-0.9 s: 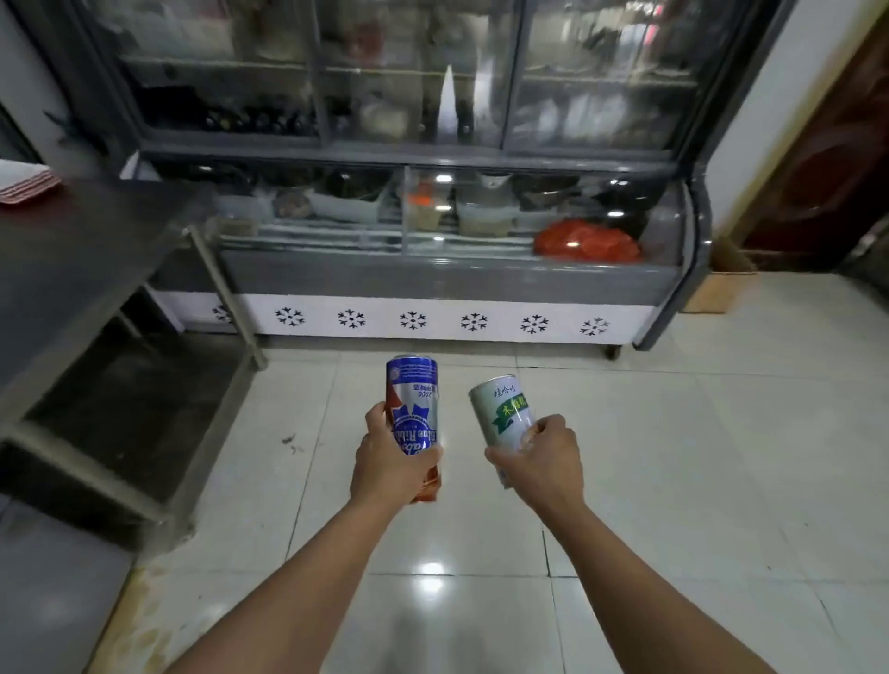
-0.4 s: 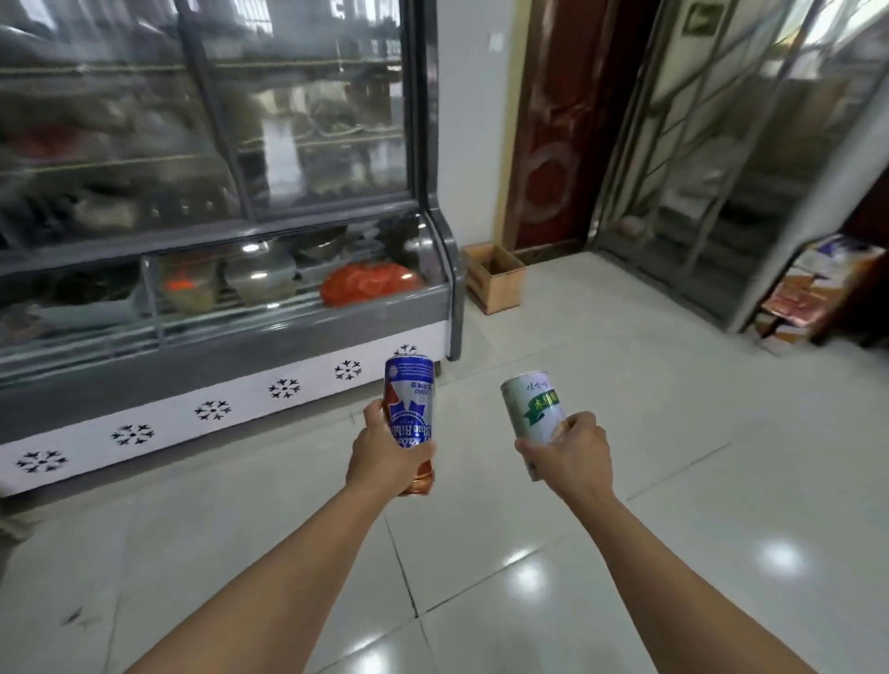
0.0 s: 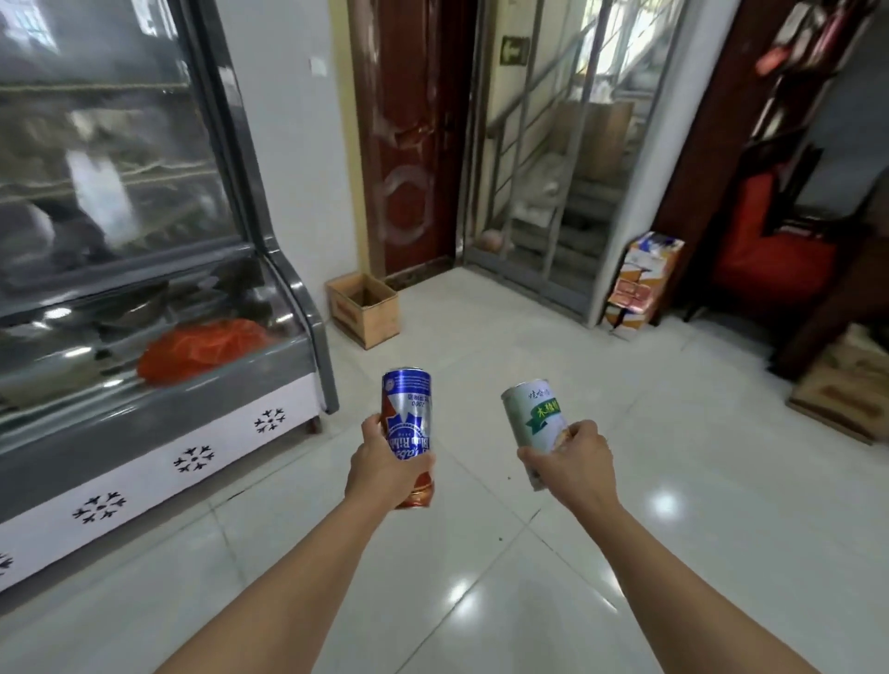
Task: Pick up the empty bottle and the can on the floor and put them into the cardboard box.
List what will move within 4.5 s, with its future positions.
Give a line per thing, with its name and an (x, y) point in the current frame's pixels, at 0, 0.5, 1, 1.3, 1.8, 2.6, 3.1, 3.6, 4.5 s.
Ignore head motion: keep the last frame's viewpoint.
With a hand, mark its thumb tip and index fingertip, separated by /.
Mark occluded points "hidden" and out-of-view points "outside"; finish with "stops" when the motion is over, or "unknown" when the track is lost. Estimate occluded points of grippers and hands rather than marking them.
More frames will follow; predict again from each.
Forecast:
blue and red beer can: (408, 434) (501, 318) (549, 251) (540, 227) (535, 188) (499, 169) (457, 160) (426, 166) (382, 206)
white and green drink can: (539, 431) (596, 312) (622, 235) (606, 210) (585, 173) (531, 153) (477, 144) (427, 152) (368, 197)
left hand: (433, 453)/(383, 413) (520, 328)/(486, 306) (565, 256)/(532, 245) (555, 230)/(527, 222) (546, 190)/(524, 184) (509, 168)/(490, 168) (466, 158)/(449, 160) (431, 163)/(418, 168) (384, 201)/(379, 212)
right hand: (520, 451)/(563, 436) (580, 329)/(610, 326) (608, 249)/(627, 248) (594, 223)/(611, 222) (576, 184)/(590, 184) (525, 162)/(532, 160) (475, 151)/(479, 150) (429, 156)/(429, 156) (372, 199)/(369, 198)

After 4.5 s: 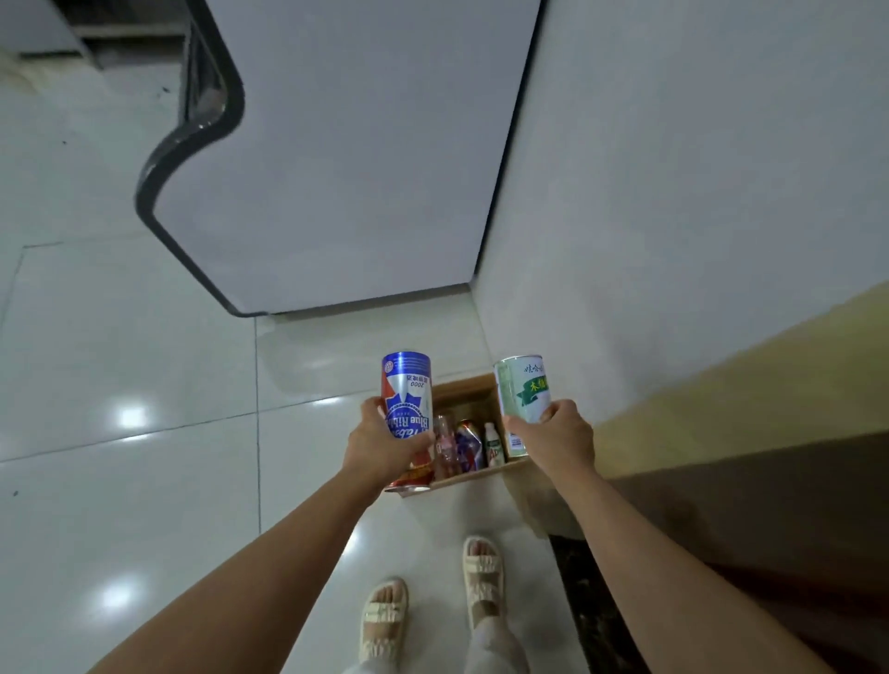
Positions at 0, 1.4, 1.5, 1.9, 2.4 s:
blue and red beer can: (408, 417) (426, 444) (427, 444) (431, 440) (445, 437)
white and green drink can: (525, 403) (461, 438) (458, 437) (454, 423) (454, 423)
left hand: (432, 433)/(388, 401) (438, 450)/(411, 434) (439, 450)/(412, 434) (444, 445)/(417, 435) (446, 450)/(419, 436)
right hand: (505, 415)/(540, 415) (454, 445)/(468, 442) (459, 442)/(472, 436) stops

